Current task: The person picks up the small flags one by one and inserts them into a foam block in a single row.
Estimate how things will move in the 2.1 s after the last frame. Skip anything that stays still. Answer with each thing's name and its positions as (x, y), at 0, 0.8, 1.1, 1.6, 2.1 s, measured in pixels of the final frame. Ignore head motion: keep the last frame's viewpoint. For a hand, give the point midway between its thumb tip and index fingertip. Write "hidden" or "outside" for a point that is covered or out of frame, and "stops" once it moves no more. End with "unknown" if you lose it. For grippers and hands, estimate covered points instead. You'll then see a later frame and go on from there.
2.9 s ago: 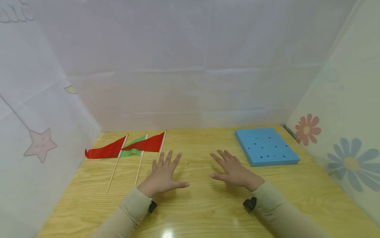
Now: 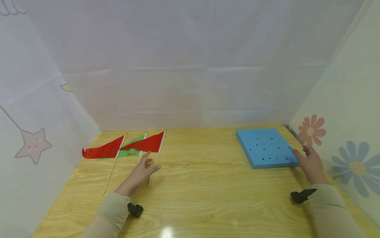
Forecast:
right hand: (305, 147) (304, 154) (302, 155) (302, 155) (298, 156)

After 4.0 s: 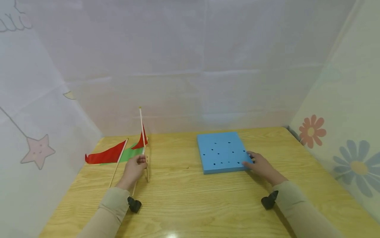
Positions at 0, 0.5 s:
blue foam block with holes: (224, 152) (210, 153)
small red flag: (144, 140) (140, 131)
right hand: (250, 158) (235, 159)

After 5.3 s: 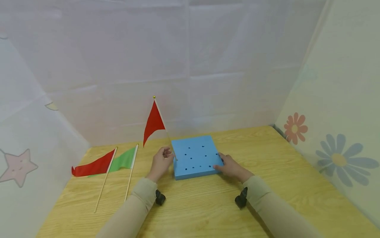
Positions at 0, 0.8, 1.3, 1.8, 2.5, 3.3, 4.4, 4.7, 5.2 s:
small green flag: (128, 161) (128, 161) (128, 161) (128, 161) (128, 161) (128, 161) (130, 159) (131, 154) (129, 142)
left hand: (175, 152) (161, 155) (147, 158) (135, 166) (128, 171) (132, 180) (132, 179) (134, 176) (136, 170)

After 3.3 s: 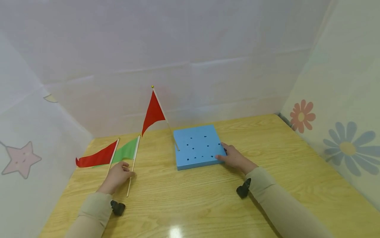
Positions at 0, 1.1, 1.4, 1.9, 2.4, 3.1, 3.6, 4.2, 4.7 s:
small green flag: (129, 151) (131, 151) (132, 147) (129, 135) (134, 125) (146, 121) (156, 117) (167, 115) (171, 115)
left hand: (135, 171) (135, 171) (136, 168) (138, 161) (145, 152) (161, 145) (173, 140) (184, 136) (188, 135)

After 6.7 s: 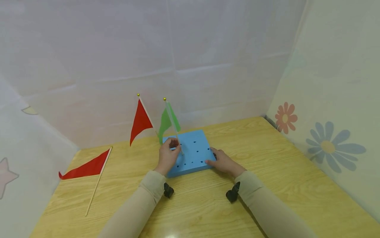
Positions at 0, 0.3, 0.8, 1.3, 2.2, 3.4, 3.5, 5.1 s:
left hand: (184, 144) (183, 146) (176, 149) (162, 153) (136, 161) (101, 179) (96, 182) (92, 197)

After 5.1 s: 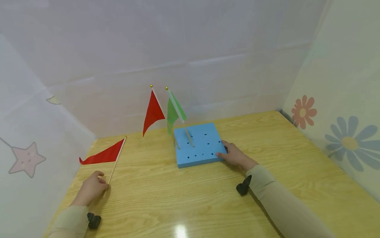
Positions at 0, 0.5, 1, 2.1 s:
small red flag: (110, 155) (109, 155) hidden (117, 119)

